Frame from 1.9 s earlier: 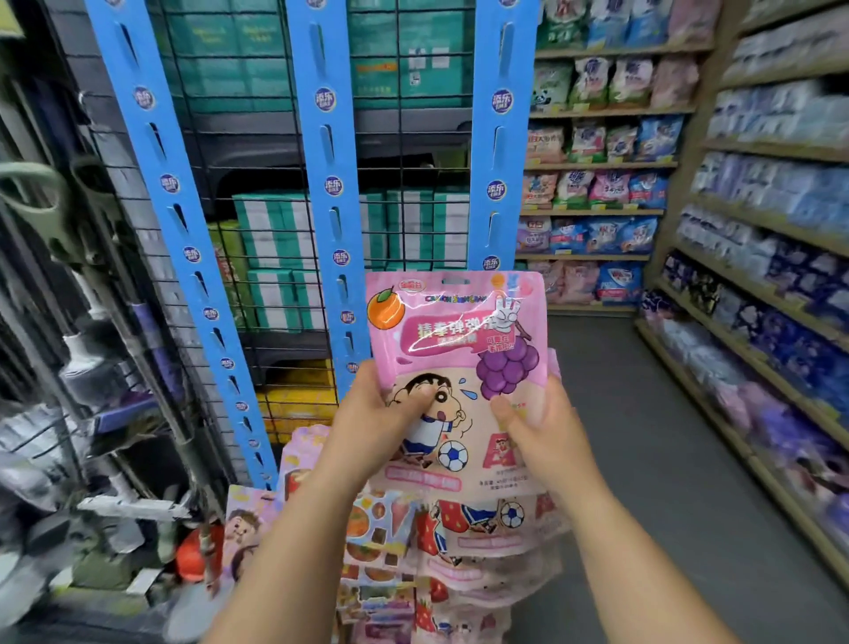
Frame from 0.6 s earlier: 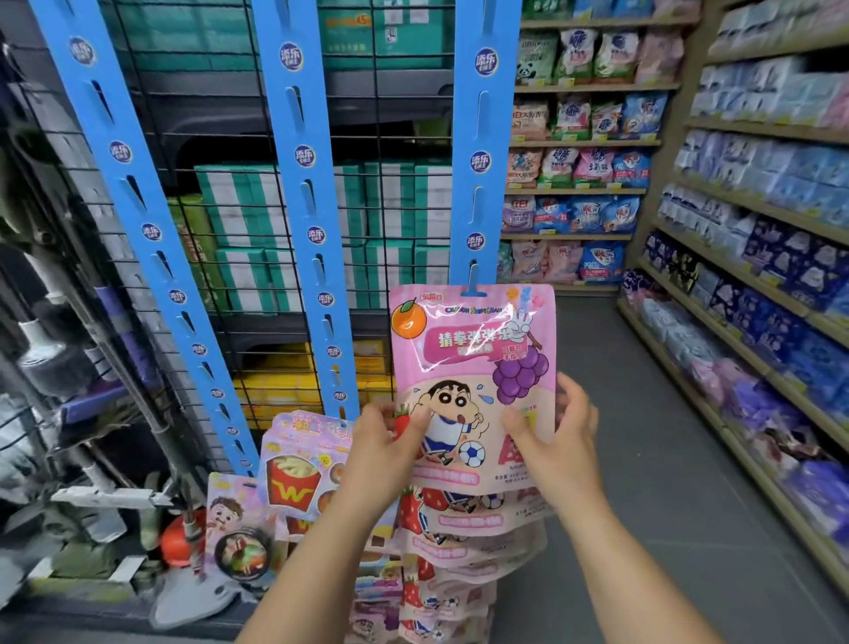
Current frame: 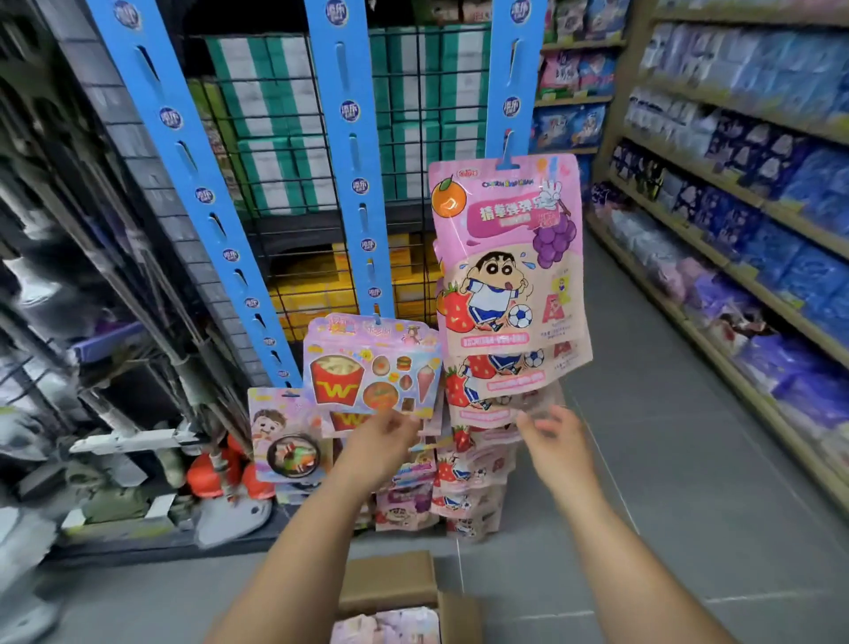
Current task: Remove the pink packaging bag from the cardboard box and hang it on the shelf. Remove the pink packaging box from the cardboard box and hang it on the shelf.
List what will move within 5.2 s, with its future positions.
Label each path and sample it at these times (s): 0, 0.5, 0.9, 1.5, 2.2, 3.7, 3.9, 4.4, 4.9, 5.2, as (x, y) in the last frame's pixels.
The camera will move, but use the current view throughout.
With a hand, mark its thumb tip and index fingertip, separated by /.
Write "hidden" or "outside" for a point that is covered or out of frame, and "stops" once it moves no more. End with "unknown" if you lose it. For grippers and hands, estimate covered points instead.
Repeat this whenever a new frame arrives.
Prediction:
purple-blue fries candy box: hidden outside outside outside outside (255, 625) (234, 612) (226, 550) (202, 416) (240, 386)
pink fries candy box: hidden outside outside outside outside (363, 603) (366, 574) (387, 497) (319, 364) (317, 317)
left hand: (417, 410)/(412, 428) (315, 573)/(313, 599) outside outside outside (244, 628)/(231, 622) (220, 612)/(202, 604) (154, 571)/(156, 543) (123, 413)/(130, 392) (164, 384)/(174, 366)
right hand: (516, 411)/(542, 403) (437, 565)/(442, 580) (377, 640)/outside outside outside (380, 607)/(392, 603) (391, 576)/(403, 570) (440, 481)/(443, 477) (394, 350)/(406, 345) (411, 308)/(408, 304)

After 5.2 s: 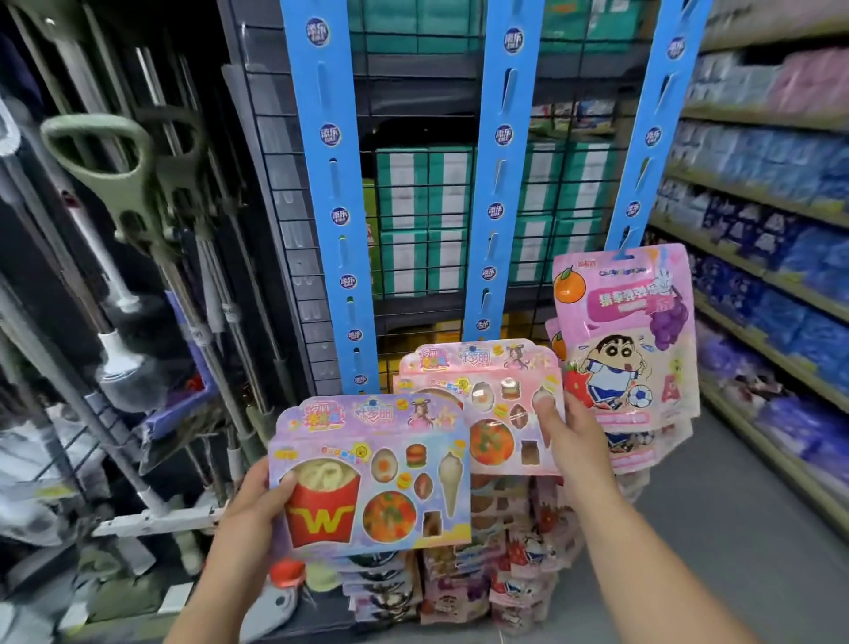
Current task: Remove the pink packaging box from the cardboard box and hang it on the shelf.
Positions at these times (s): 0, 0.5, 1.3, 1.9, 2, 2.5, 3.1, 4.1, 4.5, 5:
purple-blue fries candy box: (371, 475) (406, 465) (421, 457) (456, 391) (470, 369) (486, 361) (477, 383) (500, 355) stops
pink fries candy box: (484, 409) (505, 396) (502, 414) (485, 451) stops
left hand: (293, 474)/(302, 454) (334, 459)/(342, 440) (355, 452)/(363, 431) (392, 375)/(390, 370) (409, 349)/(403, 345) (432, 338)/(418, 334) (427, 358)/(421, 361) (392, 592)/(398, 612) outside outside
right hand: (541, 392)/(534, 387) (557, 377)/(549, 375) (546, 396)/(540, 405) (534, 368)/(550, 340) (550, 346)/(566, 323) (561, 342)/(576, 312) (549, 361)/(564, 333) (510, 619)/(509, 614) outside outside

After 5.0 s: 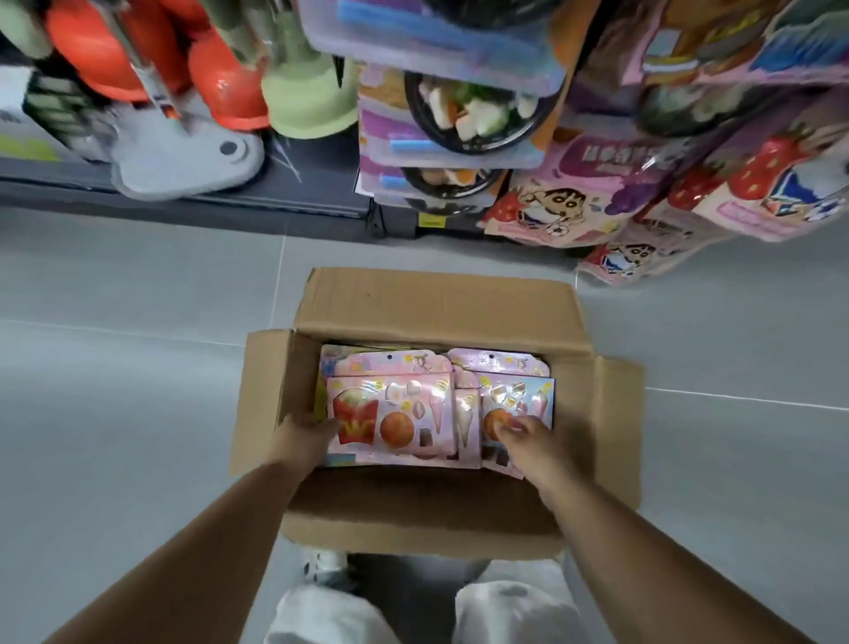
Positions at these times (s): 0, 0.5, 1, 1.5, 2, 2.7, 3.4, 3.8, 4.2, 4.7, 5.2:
pink fries candy box: (391, 405) (392, 406) (407, 411) (297, 451) hidden hidden hidden hidden hidden hidden hidden
pink fries candy box: (464, 422) (466, 424) (482, 448) (521, 439) hidden hidden hidden hidden hidden hidden hidden
left hand: (340, 417)/(331, 428) (377, 411)/(319, 412) (376, 433)/(358, 430) (237, 493)/(197, 474) unknown
right hand: (497, 418)/(501, 421) (466, 407)/(471, 404) (491, 419)/(496, 428) (590, 447)/(624, 476) unknown

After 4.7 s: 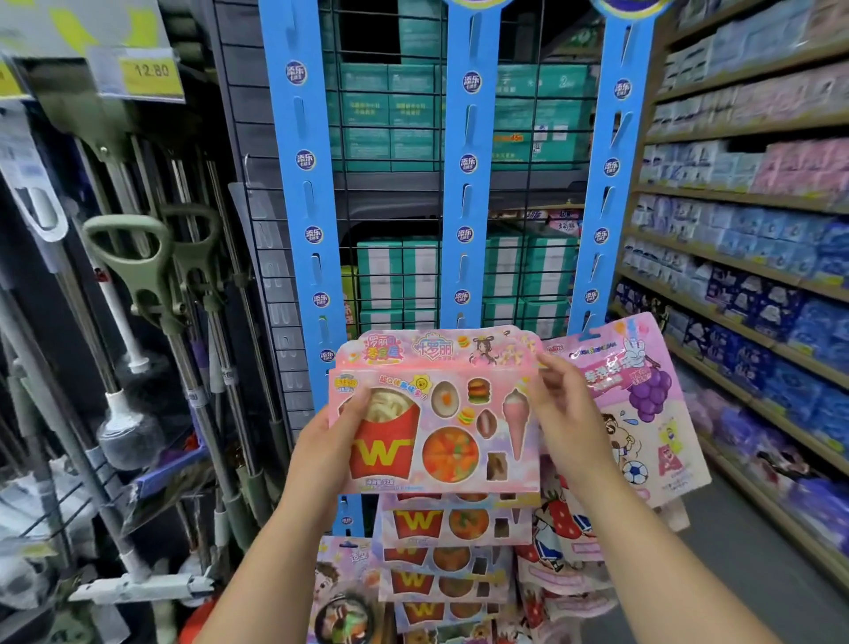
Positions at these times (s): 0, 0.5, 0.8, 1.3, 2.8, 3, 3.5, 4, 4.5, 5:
pink fries candy box: (435, 414) (467, 329) (469, 323) (472, 321) (464, 350) stops
pink fries candy box: (480, 402) (469, 428) stops
left hand: (369, 382)/(381, 398) (374, 300)/(406, 324) (379, 294)/(408, 323) (380, 292)/(410, 327) (371, 488)/(381, 520) (369, 573)/(375, 597) outside outside outside outside
right hand: (527, 372)/(534, 351) (534, 294)/(548, 273) (533, 291)/(545, 273) (537, 286)/(548, 268) (518, 509)/(528, 504) (498, 590)/(505, 585) outside outside outside outside

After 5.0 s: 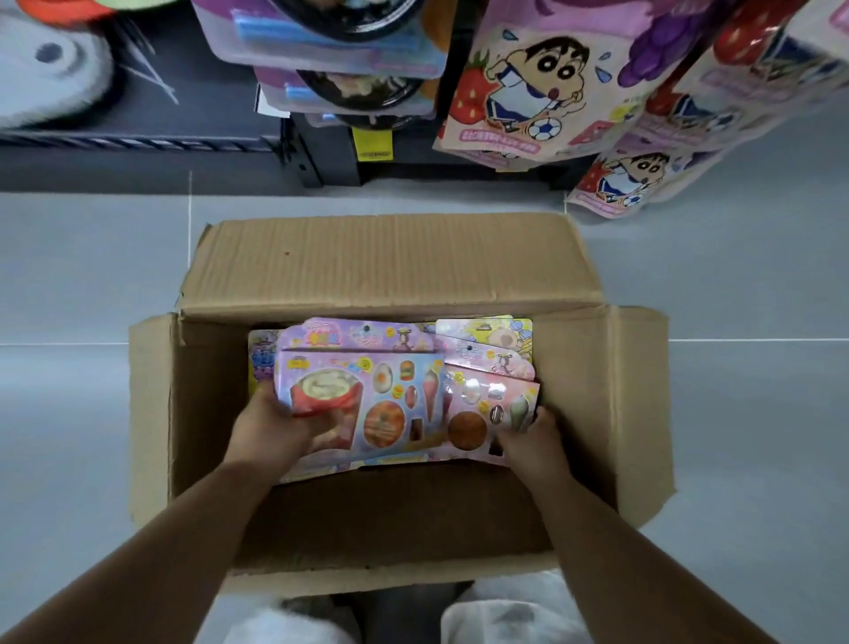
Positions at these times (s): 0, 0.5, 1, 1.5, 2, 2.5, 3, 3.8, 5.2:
purple-blue fries candy box: (361, 394) (306, 401) (163, 468) hidden hidden hidden hidden hidden hidden
pink fries candy box: (480, 402) (464, 404) (502, 406) hidden hidden hidden hidden hidden hidden
left hand: (342, 418)/(323, 394) (295, 412)/(261, 388) (155, 502)/(144, 431) unknown
right hand: (490, 422)/(507, 413) (479, 409)/(522, 409) (539, 418)/(588, 399) unknown

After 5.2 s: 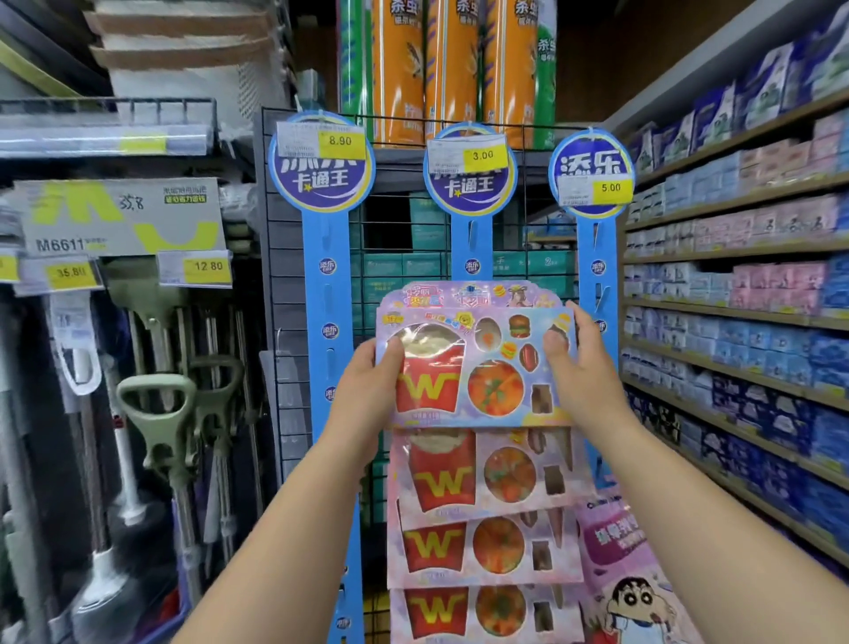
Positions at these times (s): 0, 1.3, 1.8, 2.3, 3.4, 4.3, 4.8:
purple-blue fries candy box: (478, 356) (486, 355) (487, 342) (490, 345) (483, 381) hidden hidden
left hand: (397, 333)/(409, 347) (408, 326)/(414, 350) (409, 309)/(408, 347) (410, 319)/(404, 353) (381, 413)/(395, 440) outside unknown
right hand: (549, 325)/(568, 297) (555, 315)/(564, 292) (554, 299)/(564, 277) (552, 304)/(559, 289) (556, 410)/(569, 392) outside outside

